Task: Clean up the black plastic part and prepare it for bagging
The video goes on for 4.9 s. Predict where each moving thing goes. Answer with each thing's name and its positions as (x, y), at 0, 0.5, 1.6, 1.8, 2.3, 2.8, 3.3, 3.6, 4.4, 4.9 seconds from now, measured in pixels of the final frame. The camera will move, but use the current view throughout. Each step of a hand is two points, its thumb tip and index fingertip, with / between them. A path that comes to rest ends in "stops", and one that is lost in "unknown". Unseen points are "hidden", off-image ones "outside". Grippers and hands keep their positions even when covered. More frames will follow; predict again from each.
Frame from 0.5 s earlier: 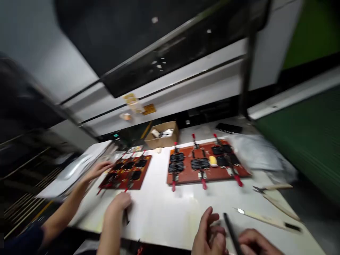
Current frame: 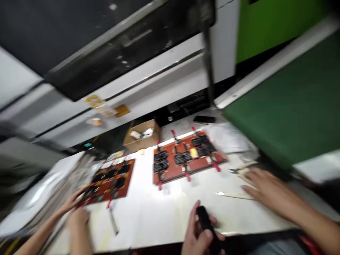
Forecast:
black plastic part: (206, 223) (207, 230) (185, 242) (181, 229) (190, 228) (101, 169) (170, 193) (221, 251) (223, 254) (225, 254)
cream-handled flush cutters: (243, 172) (232, 201) (208, 230) (214, 228) (242, 174) (244, 177) stops
cream craft knife: (236, 196) (236, 196) (236, 196) (236, 196) (236, 196) (233, 202) (244, 196) (242, 216) (240, 227) (242, 231)
left hand: (211, 234)/(198, 202) (194, 250)/(189, 207) (184, 236)/(186, 206) (176, 226)/(177, 204) (204, 234)/(189, 205) (133, 144)/(101, 146) (180, 193)/(176, 181) outside/(219, 224) outside/(225, 223) outside/(226, 224)
right hand: (247, 190)/(245, 183) (230, 220)/(221, 206) (202, 242)/(211, 247) (216, 231)/(211, 217) (236, 191)/(229, 186) (225, 204)/(219, 199) (229, 202)/(220, 194) (245, 238)/(230, 227) outside/(233, 240) outside/(234, 243)

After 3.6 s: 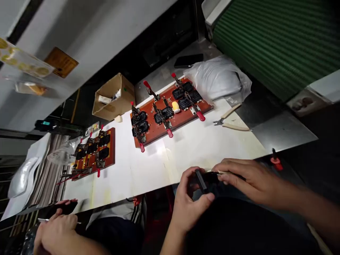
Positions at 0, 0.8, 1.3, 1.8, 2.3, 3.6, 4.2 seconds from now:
black plastic part: (202, 182) (205, 182) (206, 182) (207, 183) (216, 194) (204, 183) (196, 176)
cream craft knife: (220, 173) (217, 184) (219, 187) (220, 188) (227, 166) (218, 188) (219, 143)
left hand: (211, 195)/(198, 170) (214, 195)/(203, 167) (216, 197)/(205, 169) (217, 197)/(206, 167) (227, 216)/(217, 176) (211, 198)/(208, 170) (204, 186)/(192, 164)
right hand: (222, 177)/(208, 171) (225, 191)/(210, 182) (226, 193)/(211, 184) (227, 196)/(212, 186) (223, 166)/(217, 164) (224, 191)/(212, 182) (215, 146)/(214, 142)

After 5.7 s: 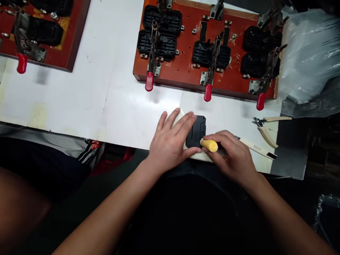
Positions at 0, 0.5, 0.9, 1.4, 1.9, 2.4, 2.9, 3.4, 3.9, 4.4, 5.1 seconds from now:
black plastic part: (196, 132) (195, 133) (195, 132) (198, 133) (198, 133) (198, 132) (198, 131) (199, 135) (197, 135) (200, 136) (203, 159)
yellow polishing stick with white tip: (209, 145) (205, 138) (205, 123) (213, 123) (210, 118) (209, 133) (213, 127) (212, 150) (243, 112) (241, 66) (241, 66)
left hand: (202, 152)/(196, 118) (201, 152)/(196, 118) (201, 150)/(196, 119) (201, 151)/(198, 122) (201, 150)/(198, 121) (202, 150)/(197, 121) (201, 149)/(198, 121) (202, 151)/(198, 122) (200, 149)/(197, 122) (198, 151)/(199, 123) (204, 172)/(206, 134)
right hand: (207, 146)/(203, 138) (209, 143)/(203, 138) (206, 131)/(206, 126) (205, 128)/(212, 125) (202, 127)/(211, 126) (207, 136)/(207, 132) (211, 135)/(212, 129) (213, 143)/(206, 139) (235, 120)/(247, 104) (261, 135)/(251, 139) (253, 184)/(252, 177)

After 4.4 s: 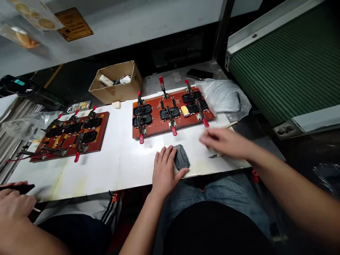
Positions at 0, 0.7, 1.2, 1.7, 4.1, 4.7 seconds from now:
black plastic part: (181, 157) (186, 172) (160, 221) (171, 218) (175, 154) (195, 161)
red air blow gun: (256, 176) (261, 180) (212, 202) hidden hidden (261, 171)
small clear plastic bag: hidden hidden hidden hidden (219, 118) (201, 161)
left hand: (186, 168)/(177, 150) (193, 182)/(180, 154) (165, 227)/(154, 201) (174, 225)/(172, 199) (169, 157)/(174, 156) (196, 159)/(193, 164)
right hand: (199, 143)/(201, 147) (255, 183)/(253, 176) (216, 208)/(220, 204) unknown

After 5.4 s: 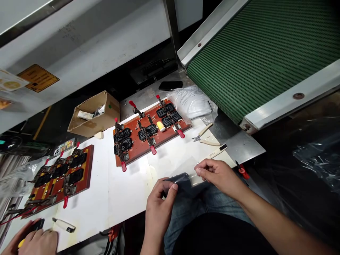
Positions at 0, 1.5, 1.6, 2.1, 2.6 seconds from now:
black plastic part: (178, 183) (169, 205) (173, 211) (169, 191) (186, 189)
small clear plastic bag: (190, 178) (182, 180) (179, 185) (173, 185) (186, 184)
left hand: (176, 184)/(175, 190) (162, 203)/(158, 194) (165, 207)/(162, 202) (164, 193)/(157, 190) (176, 207)/(175, 190)
right hand: (195, 170)/(196, 173) (193, 174)/(193, 175) (188, 179)/(188, 182) (186, 200)/(177, 200) (186, 201)/(178, 202)

